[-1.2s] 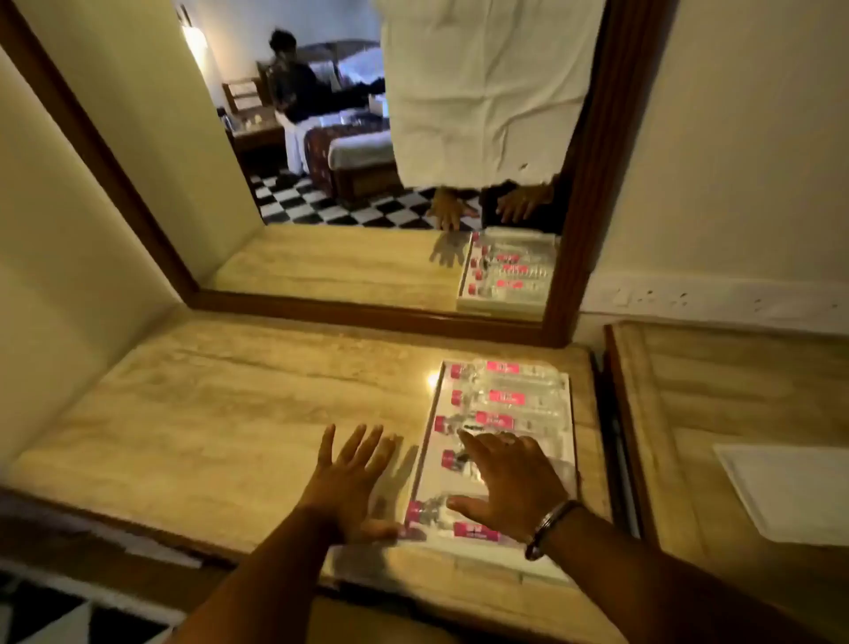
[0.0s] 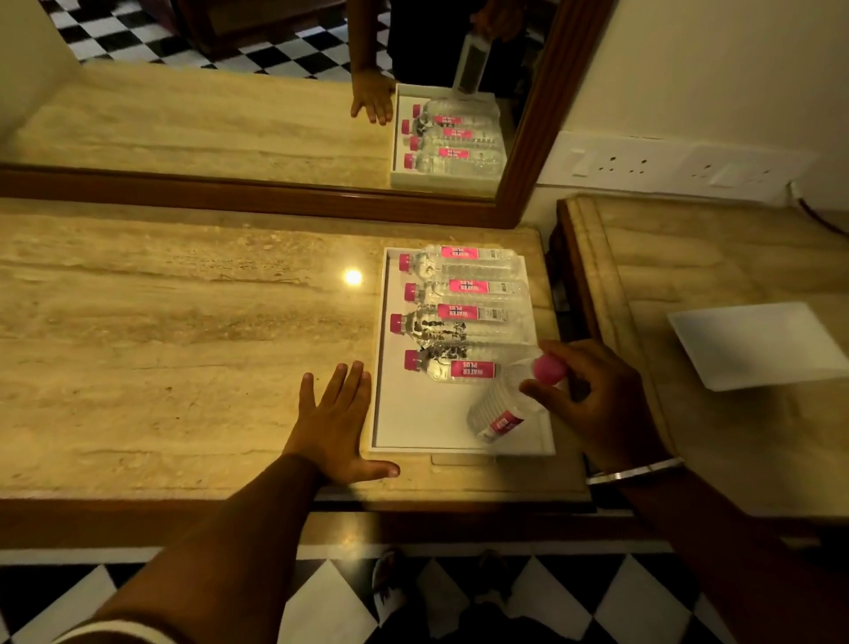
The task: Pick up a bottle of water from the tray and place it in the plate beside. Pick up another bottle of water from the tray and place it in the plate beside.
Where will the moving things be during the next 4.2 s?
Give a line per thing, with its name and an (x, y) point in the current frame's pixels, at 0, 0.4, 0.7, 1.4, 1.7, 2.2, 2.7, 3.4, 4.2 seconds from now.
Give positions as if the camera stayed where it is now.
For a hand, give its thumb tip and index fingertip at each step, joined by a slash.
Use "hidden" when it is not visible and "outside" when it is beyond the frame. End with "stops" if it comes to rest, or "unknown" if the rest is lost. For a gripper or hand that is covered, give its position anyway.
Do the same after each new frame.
clear water bottle with pink cap: (509, 398) (705, 371) outside (793, 320) (784, 322) (772, 329) stops
clear water bottle with pink cap: (467, 367) (467, 367) (467, 367) (467, 367) (467, 367) (467, 367) (467, 367) (484, 338) (568, 373)
left hand: (400, 468)/(363, 372) (415, 465)/(366, 365) (615, 403)/(527, 307) (758, 436)/(679, 342) (764, 436)/(680, 341) (665, 441)/(598, 348) (410, 470)/(340, 380) (394, 465)/(350, 383) (395, 461)/(344, 374)
right hand: (521, 387)/(540, 344) (784, 344)/outside outside outside outside (827, 448)/(834, 374) (472, 411)/(456, 347) (463, 305)/(469, 265) (598, 356)/(626, 307)

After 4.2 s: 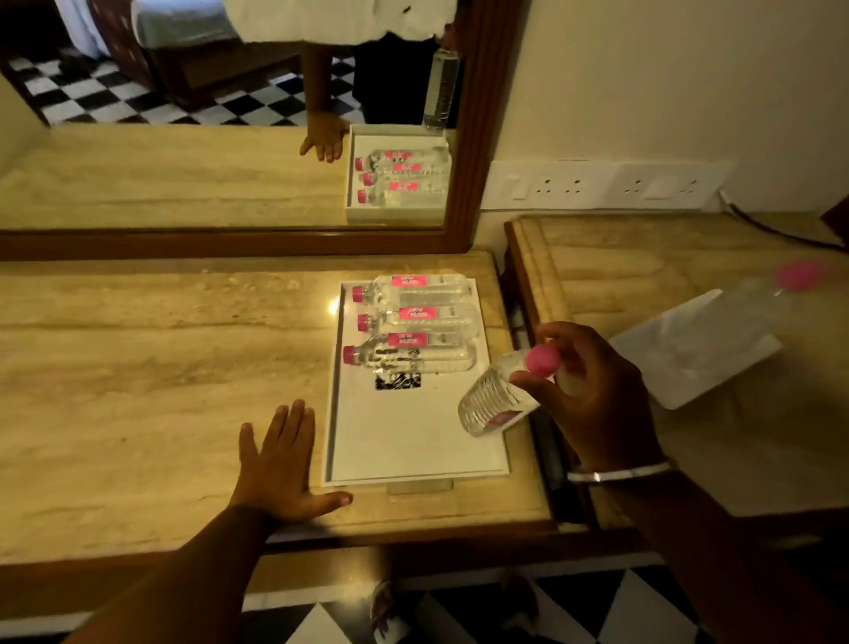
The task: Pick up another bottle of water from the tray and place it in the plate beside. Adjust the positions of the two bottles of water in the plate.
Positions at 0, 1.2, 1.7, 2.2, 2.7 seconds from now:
clear water bottle with pink cap: (734, 321) (734, 321) (734, 321) (700, 321) (685, 320)
clear water bottle with pink cap: (504, 392) (788, 312) (763, 309) (715, 317) (723, 322)
white rectangular plate: (692, 348) (692, 348) (703, 346) (675, 352) (672, 352)
left hand: (352, 493)/(302, 409) (719, 433)/(619, 351) (744, 372)/(650, 307) (724, 364)/(689, 319) (704, 366)/(684, 320)
right hand: (511, 375)/(538, 325) outside (820, 314)/(811, 265) (750, 355)/(734, 315) (776, 359)/(737, 318)

